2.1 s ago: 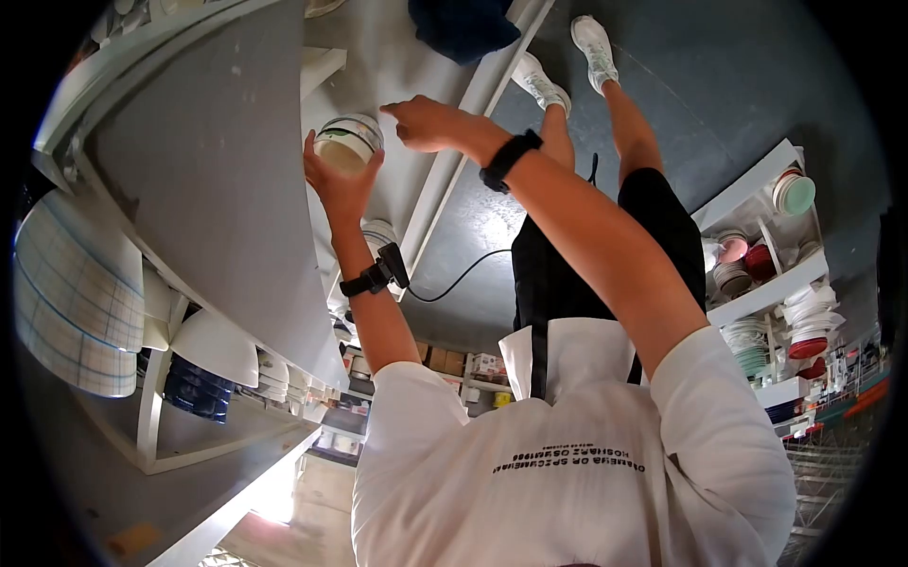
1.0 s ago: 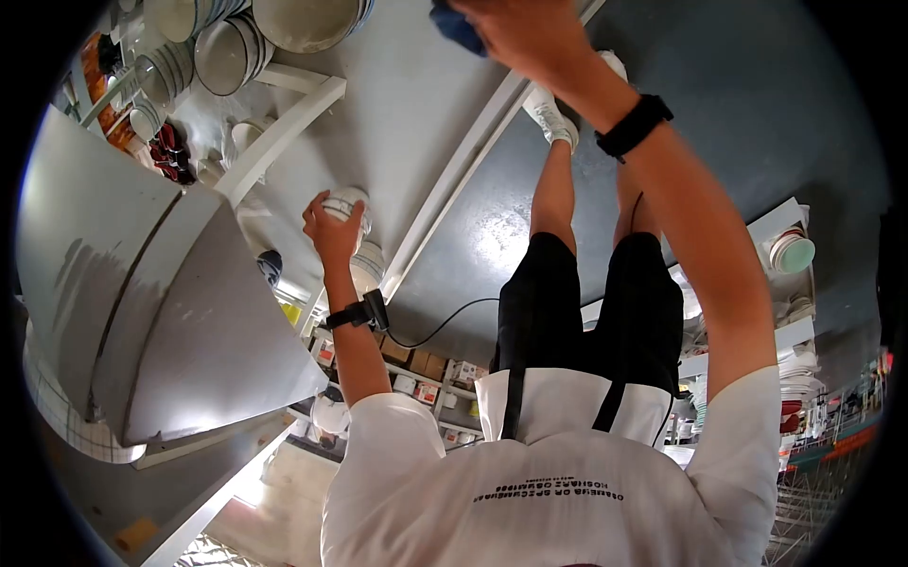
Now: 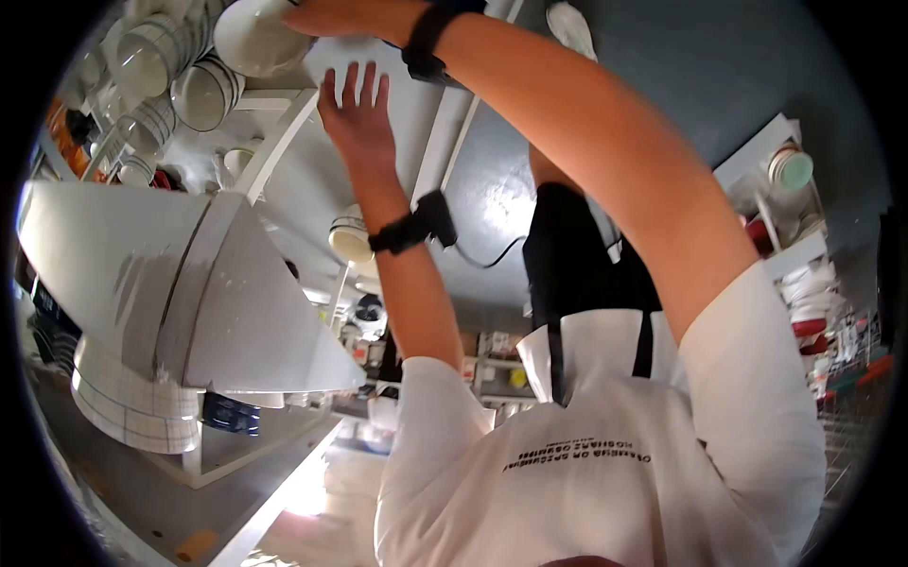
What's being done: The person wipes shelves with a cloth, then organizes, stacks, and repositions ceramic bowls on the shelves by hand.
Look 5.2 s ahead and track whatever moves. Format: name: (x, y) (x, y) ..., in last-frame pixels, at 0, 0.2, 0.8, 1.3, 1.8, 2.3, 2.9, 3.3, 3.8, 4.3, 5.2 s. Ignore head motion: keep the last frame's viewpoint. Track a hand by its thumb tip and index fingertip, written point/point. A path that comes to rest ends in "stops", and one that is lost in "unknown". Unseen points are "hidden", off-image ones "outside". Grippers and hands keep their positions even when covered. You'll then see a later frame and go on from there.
stack of black-rimmed white bowls: (265, 34) (271, 26) (349, 147) (370, 194) (364, 209) hidden hidden hidden hidden hidden hidden
left hand: (320, 88)/(331, 69) (304, 65)/(319, 46) (368, 162)/(352, 149) (377, 204)/(359, 194) (400, 194)/(348, 190) unknown
right hand: (302, 36)/(299, 22) (308, 26)/(306, 15) (382, 149)/(364, 104) (379, 198)/(374, 156) (446, 200)/(428, 159) unknown

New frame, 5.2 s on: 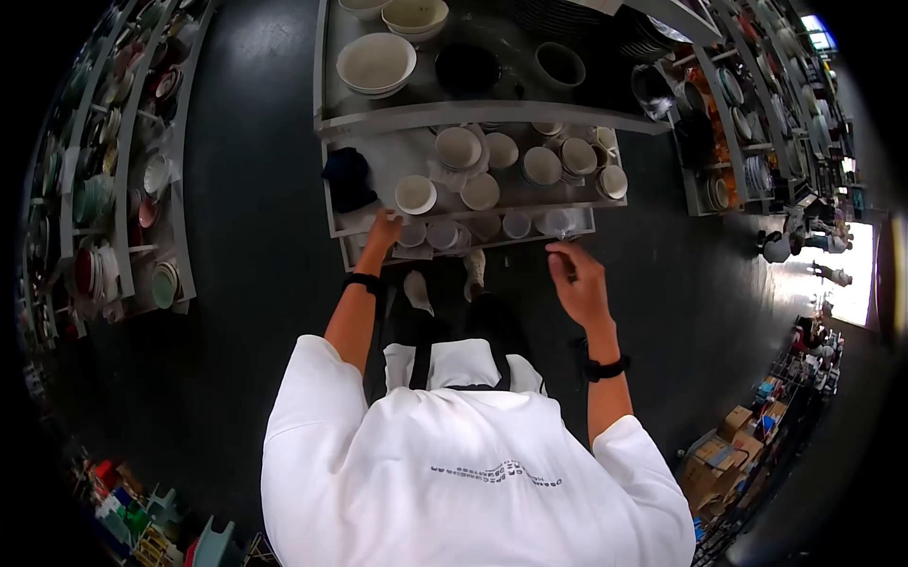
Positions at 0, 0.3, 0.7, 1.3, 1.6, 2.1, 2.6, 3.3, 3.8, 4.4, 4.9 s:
white ceramic bowl: (416, 194) (416, 201) (412, 198) (468, 154) (466, 149) (464, 147) (466, 146) (466, 146) (466, 146) (466, 146) hidden
white ceramic bowl: (480, 191) (480, 191) (479, 197) (534, 194) (551, 168) stops
short stack of blue-rimmed bowls: (499, 150) (499, 150) (499, 150) (499, 150) (499, 150) (499, 150) (499, 150) (504, 151) (479, 145) (498, 144) (535, 133)
left hand: (400, 220)/(392, 216) (402, 209)/(393, 208) (396, 209)/(390, 206) (455, 158)/(451, 158) (453, 153)/(448, 153) (450, 153)/(436, 149) (510, 186)/(507, 185) (507, 178)/(503, 177) (476, 160)/(469, 162) (485, 155)/(479, 159) (526, 140)/(511, 133)
right hand: (550, 261)/(547, 250) (517, 226)/(513, 220) (491, 208)/(492, 206) (547, 201)/(551, 194) (560, 182)/(567, 178) (550, 182)/(564, 178) (585, 204)/(586, 204) (661, 194)/(656, 195) (733, 212)/(718, 203) (711, 232)/(700, 224) (671, 207)/(678, 199)

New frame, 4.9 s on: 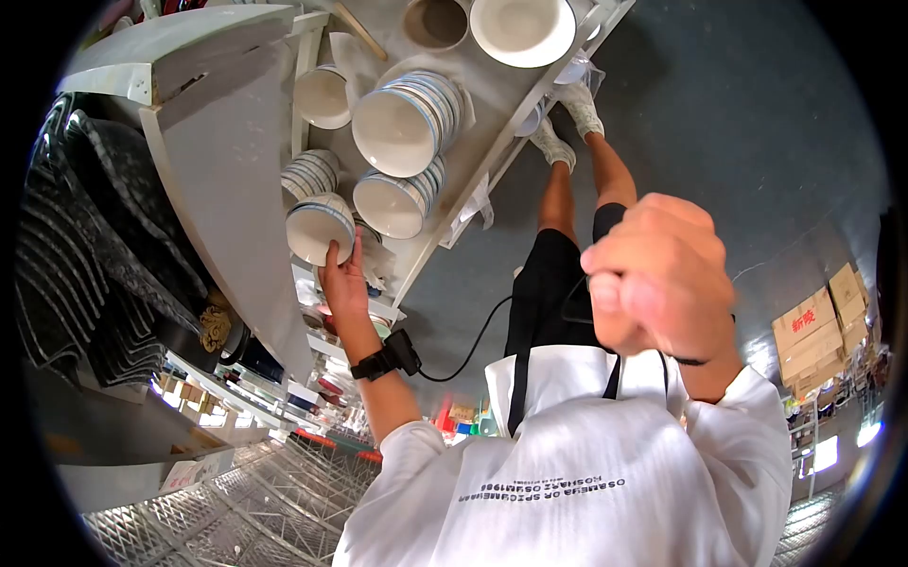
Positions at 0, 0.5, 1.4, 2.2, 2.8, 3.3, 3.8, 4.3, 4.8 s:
short stack of blue-rimmed bowls: (321, 230) (320, 156) (323, 110) (331, 83) (313, 90) (313, 90) (313, 90) hidden hidden
stack of black-rimmed white bowls: (522, 26) (523, 23) (519, 30) (541, 33) (524, 77) (336, 202) (326, 160) (327, 126) (329, 118)
left hand: (331, 241)/(324, 228) (305, 168)/(299, 159) (310, 127)/(308, 123) (306, 148)/(302, 145) (343, 204)/(323, 184) (328, 204)/(310, 188) (292, 172)/(281, 168) (294, 129)/(283, 127) (297, 113)/(295, 118)
right hand: (611, 253)/(603, 255) (563, 11)/outside (543, 18)/(540, 3) (560, 13)/outside (542, 79)/(529, 35) (372, 204)/(355, 137) (409, 176)/(398, 133) (438, 136)/(458, 72) (426, 142)/(441, 78)

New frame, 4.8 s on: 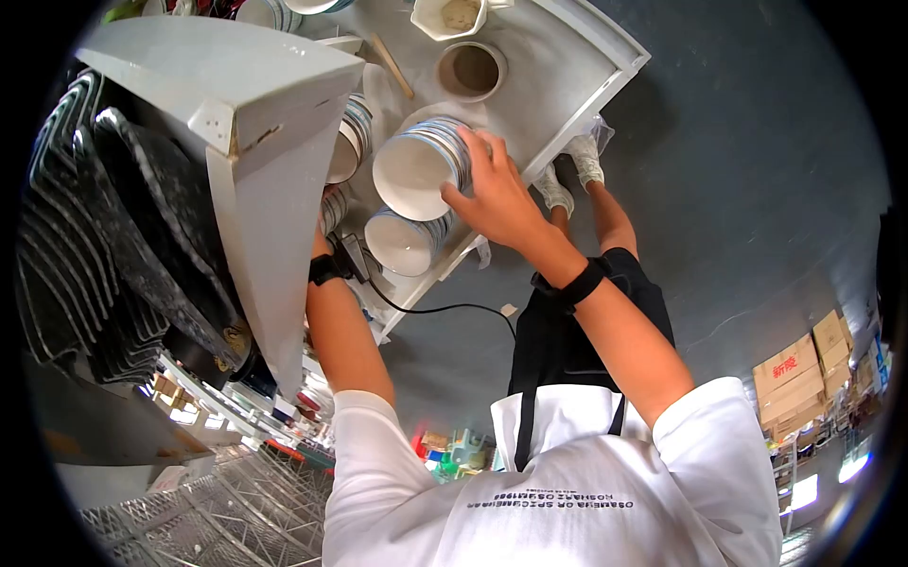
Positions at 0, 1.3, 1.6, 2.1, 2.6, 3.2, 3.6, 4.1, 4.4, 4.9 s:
dark blue cloth: hidden (349, 307) (349, 307) (343, 309) (349, 325) (369, 314) stops
blue-rimmed bowl stack with paper wrapping: hidden (342, 304) (346, 307) (346, 295) (344, 303) (343, 306) (342, 301) (317, 342) (300, 343) (281, 334)
left hand: (319, 137)/(315, 140) (405, 376)/(398, 370) (374, 364)/(363, 359) (366, 312)/(345, 308) (356, 321)/(337, 318) (354, 316)/(349, 293) (334, 312)/(339, 267) (318, 338)/(318, 308) (296, 328)/(299, 299) (276, 314)/(277, 286)
right hand: (446, 189)/(468, 129) (382, 329)/(386, 302) (349, 313)/(355, 282) (352, 298)/(358, 268) (342, 309)/(349, 271) (346, 278)/(361, 234) (356, 289)/(368, 246) (326, 331)/(330, 295) (302, 323)/(308, 297) (277, 311)/(279, 288)

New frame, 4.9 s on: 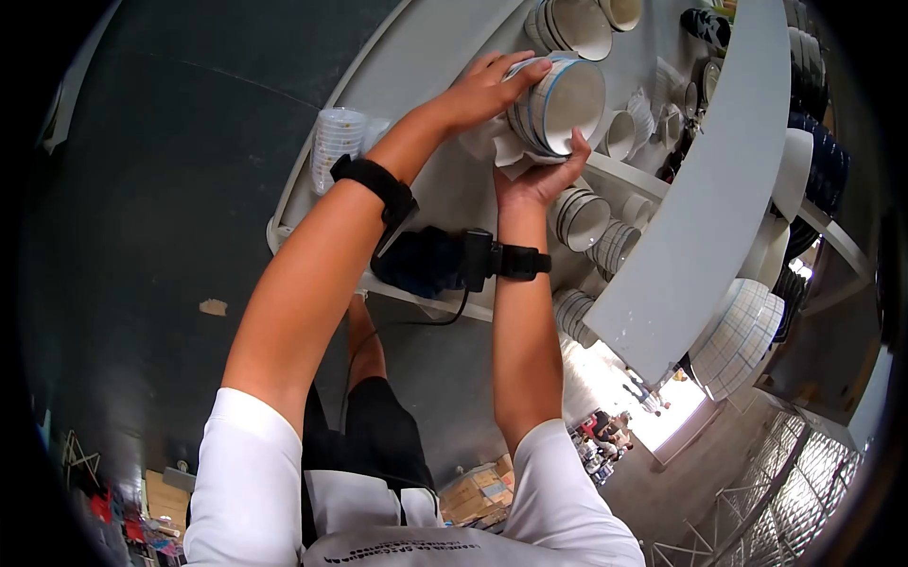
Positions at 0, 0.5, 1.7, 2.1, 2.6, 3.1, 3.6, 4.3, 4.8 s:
dark blue cloth: (423, 261) (423, 261) (429, 254) (426, 256) (419, 263) (465, 273) stops
blue-rimmed bowl stack with paper wrapping: (553, 106) (565, 93) (571, 97) stops
stack of black-rimmed white bowls: (580, 218) (580, 218) (539, 220) (500, 177) (509, 169) (509, 169) (509, 169) (509, 169) hidden
a few nested blue-rimmed bowls: hidden hidden (596, 89) (596, 89) (596, 89) (605, 83) (623, 98) (549, 205) (531, 178)
left hand: (547, 70)/(531, 57) (549, 92)/(529, 44) (441, 283)/(451, 258) (447, 285)/(455, 259) (468, 248)/(480, 225) (585, 84)/(564, 49) (590, 87)/(597, 53) (499, 200)/(499, 161) (496, 166)/(493, 131)
right hand: (585, 133)/(556, 98) (611, 125)/(569, 87) (526, 229)/(516, 221) (487, 182)/(481, 173) (530, 191)/(545, 197) (588, 107)/(580, 115) (596, 120)/(589, 110) (546, 212)/(544, 198) (520, 186)/(522, 181)

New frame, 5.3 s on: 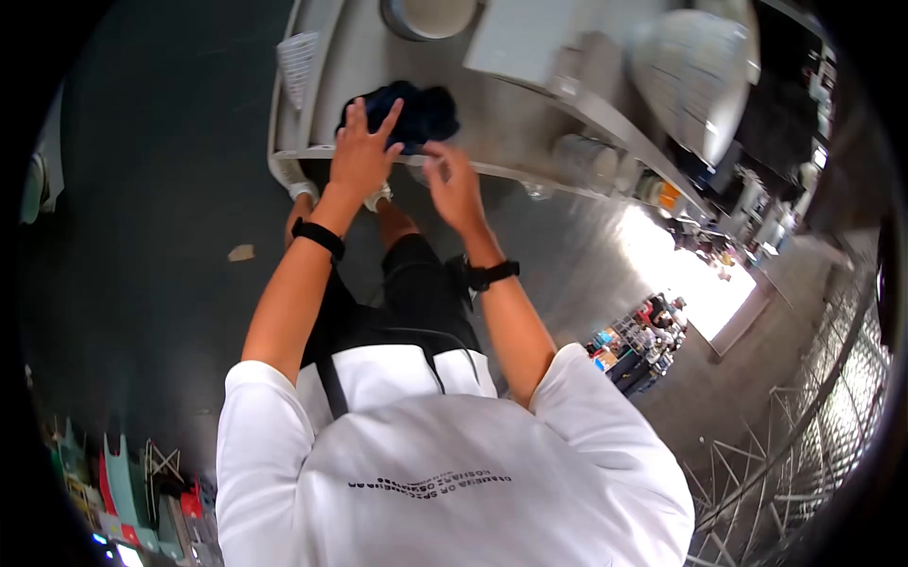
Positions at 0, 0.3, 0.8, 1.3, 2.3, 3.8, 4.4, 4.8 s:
dark blue cloth: (403, 118) (398, 113) (476, 131) stops
tall stack of blue-rimmed bowls: (585, 159) (585, 159) (575, 154) (589, 164) (420, 90) (418, 84) (442, 88) (529, 125)
left hand: (391, 143)/(394, 102) (415, 139)/(405, 108) (536, 161)/(531, 133) (578, 163)/(572, 133) (392, 94)/(379, 48) (359, 99)/(323, 74) (394, 93)/(357, 83) (543, 150)/(529, 133)
right hand: (434, 171)/(436, 157) (568, 192)/(563, 186) (570, 181)/(579, 163) (590, 172)/(584, 155) (421, 100)/(408, 82) (547, 143)/(534, 123) (616, 169)/(606, 166) (606, 171)/(599, 160)

